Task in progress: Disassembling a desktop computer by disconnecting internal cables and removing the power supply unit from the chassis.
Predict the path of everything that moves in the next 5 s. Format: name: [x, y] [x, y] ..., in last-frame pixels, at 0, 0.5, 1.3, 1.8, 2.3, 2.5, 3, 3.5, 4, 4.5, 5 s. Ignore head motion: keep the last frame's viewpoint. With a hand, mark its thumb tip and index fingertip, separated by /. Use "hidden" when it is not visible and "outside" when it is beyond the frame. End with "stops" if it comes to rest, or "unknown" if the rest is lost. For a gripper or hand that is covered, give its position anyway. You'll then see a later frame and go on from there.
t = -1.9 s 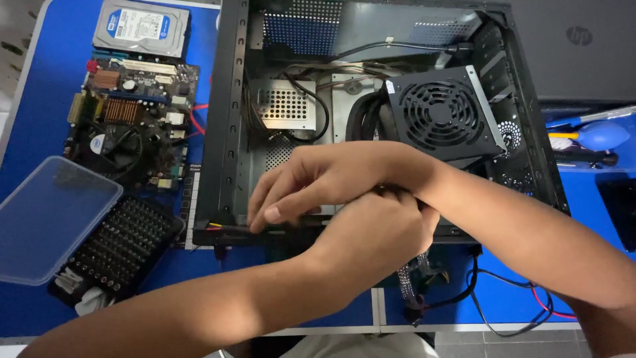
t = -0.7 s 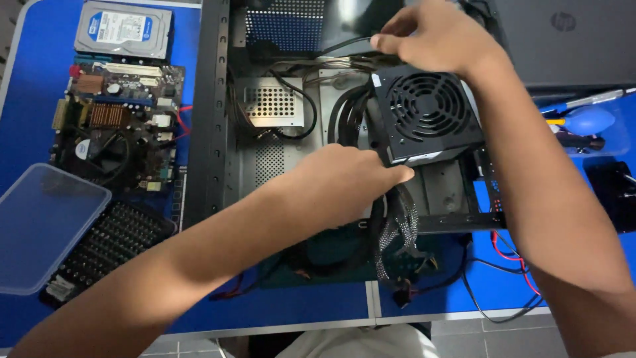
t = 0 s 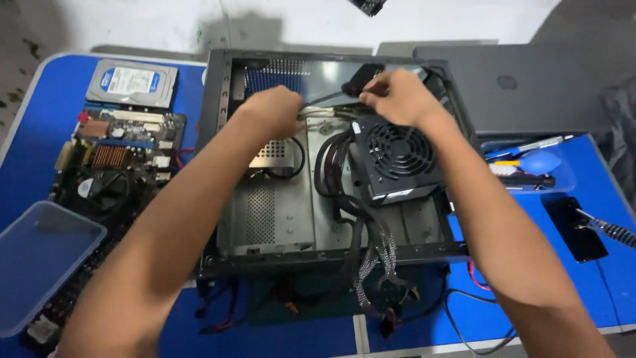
thin multicolored wire bundle: [326, 113] [343, 110] [337, 109] [340, 107] [341, 94] [338, 82] [344, 72] [362, 41] [353, 65] [352, 71] [323, 92]
left hand: [302, 132]/[294, 121] [312, 129]/[318, 110] [311, 120]/[312, 113] [308, 117]/[312, 117] [325, 102]/[312, 102] [318, 88]/[311, 89] [325, 81]/[319, 88] [327, 60]/[323, 73] [326, 78]/[327, 80] [321, 74]/[323, 73] [289, 113]/[283, 110]
right hand: [363, 99]/[363, 93] [363, 109]/[366, 103] [357, 111]/[357, 108] [361, 109]/[362, 104] [368, 102]/[372, 93] [363, 108]/[367, 96] [381, 85]/[384, 79] [368, 81]/[369, 80] [307, 115]/[316, 110] [301, 103]/[300, 100] [346, 71]/[342, 79]

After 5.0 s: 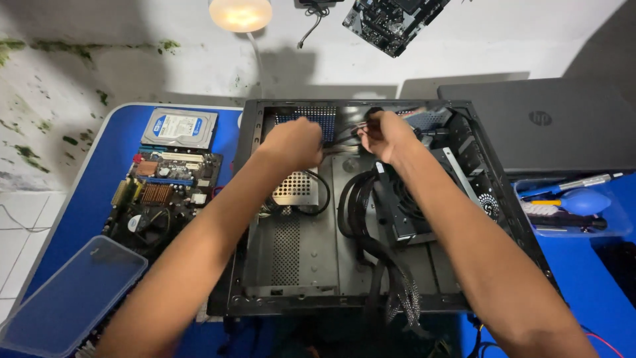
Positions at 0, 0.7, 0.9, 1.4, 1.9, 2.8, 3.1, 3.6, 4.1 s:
thin multicolored wire bundle: [348, 136] [335, 148] [332, 148] [324, 154] [323, 155] [343, 142] [347, 139] [356, 135] [329, 151]
black cable with plug: [327, 189] [327, 189] [327, 189] [327, 189] [327, 189] [327, 189] [331, 196] [336, 185] [347, 177]
left hand: [315, 158]/[309, 155] [291, 191]/[287, 194] [285, 196]/[280, 197] [287, 218]/[284, 217] [282, 236]/[270, 236] [276, 229]/[271, 232] [286, 240]/[278, 243] [294, 232]/[284, 231] [293, 234]/[282, 230]
right hand: [370, 115]/[366, 122] [348, 126]/[359, 131] [331, 137]/[345, 146] [318, 155]/[324, 164] [317, 156]/[323, 166] [318, 171]/[321, 175] [307, 186]/[312, 179] [309, 157]/[316, 156] [330, 117]/[326, 132]

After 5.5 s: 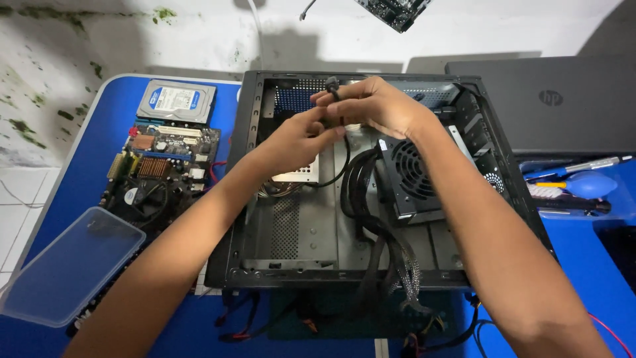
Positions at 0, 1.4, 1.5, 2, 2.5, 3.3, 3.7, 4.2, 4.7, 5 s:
black cable with plug: [347, 149] [324, 208] [322, 212] [311, 202] [316, 196] [308, 187] [299, 200] [292, 212] [284, 212] [281, 222]
left hand: [343, 133]/[342, 121] [328, 196]/[320, 209] [321, 196]/[317, 208] [315, 195]/[301, 191] [312, 170]/[306, 175] [287, 122]/[292, 123] [285, 137]/[288, 140] stops
right hand: [324, 112]/[313, 106] [329, 189]/[322, 189] [325, 193]/[319, 191] [320, 197]/[316, 194] [315, 191]/[322, 185] [325, 179]/[322, 177] [325, 182]/[324, 178] [309, 199]/[317, 189] [297, 207]/[312, 199] [297, 214]/[305, 204]

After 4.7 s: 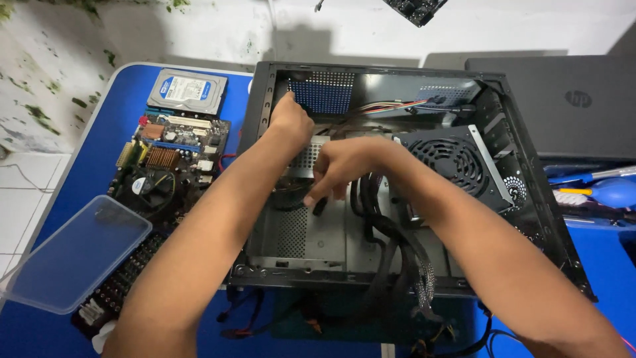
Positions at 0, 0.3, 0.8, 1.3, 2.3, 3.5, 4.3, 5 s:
black cable with plug: [292, 208] [289, 218] [291, 219] [295, 208] [294, 201] [296, 184] hidden hidden
left hand: [301, 134]/[297, 133] [300, 133]/[296, 133] [300, 136]/[294, 132] [304, 145]/[298, 133] [302, 138]/[299, 133] [299, 135]/[298, 133] [287, 176]/[289, 151] [279, 173]/[275, 177]
right hand: [306, 204]/[321, 195] [305, 211]/[314, 200] [313, 207]/[312, 196] [318, 190]/[321, 183] [311, 191]/[319, 184] [311, 185]/[314, 178] [316, 175]/[314, 172] [313, 185]/[312, 175]

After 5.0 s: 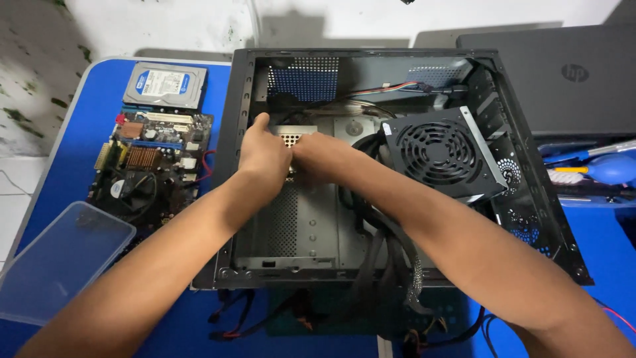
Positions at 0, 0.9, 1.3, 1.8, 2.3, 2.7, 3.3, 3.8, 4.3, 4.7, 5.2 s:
thin multicolored wire bundle: [363, 92] [356, 96] [357, 97] [354, 99] [355, 99] [352, 101] [345, 109] [339, 116] [326, 123] [325, 125] [289, 200]
left hand: [266, 166]/[262, 171] [288, 171]/[282, 165] [280, 189]/[278, 177] [286, 174]/[282, 169] [286, 176]/[281, 175] [295, 191]/[287, 180] [312, 186]/[296, 171] [314, 195]/[297, 189] [297, 205]/[288, 208] [300, 202]/[290, 203] [303, 180]/[290, 181]
right hand: [302, 177]/[300, 167] [303, 170]/[301, 160] [298, 170]/[299, 162] [301, 177]/[304, 169] [300, 120]/[305, 106] [305, 125]/[305, 114] [314, 181]/[309, 178] [318, 190]/[306, 189] [313, 199]/[314, 194] [311, 194]/[311, 191] [318, 201]/[309, 201]

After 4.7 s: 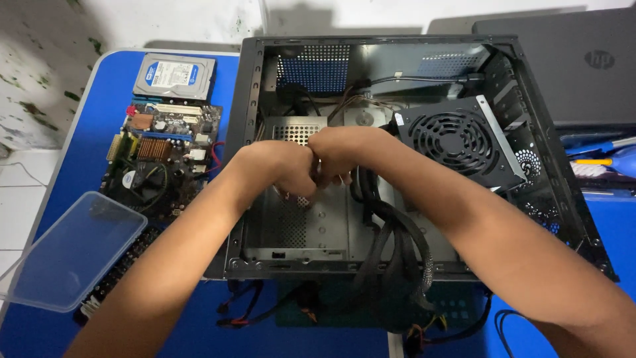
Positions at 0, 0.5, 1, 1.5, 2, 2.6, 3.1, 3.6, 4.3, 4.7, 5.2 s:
thin multicolored wire bundle: [336, 113] [300, 190] [285, 211] [296, 200] [298, 198] [301, 201] [300, 201] [300, 197] [294, 199] [294, 208] [287, 209]
left hand: [311, 192]/[300, 194] [313, 170]/[300, 172] [303, 161]/[300, 164] [312, 166]/[301, 164] [309, 175]/[304, 162] [300, 184]/[301, 177] [307, 168]/[306, 165] [302, 163]/[298, 164] [297, 159]/[293, 162] [290, 193]/[285, 197] [286, 214]/[273, 213]
right hand: [321, 184]/[322, 182] [329, 192]/[319, 192] [320, 213]/[309, 225] [327, 181]/[308, 182] [324, 141]/[322, 149] [336, 136]/[336, 142] [338, 140]/[340, 146] [339, 145]/[342, 145] [339, 123]/[332, 103] [336, 130]/[329, 114] [344, 124]/[337, 102]

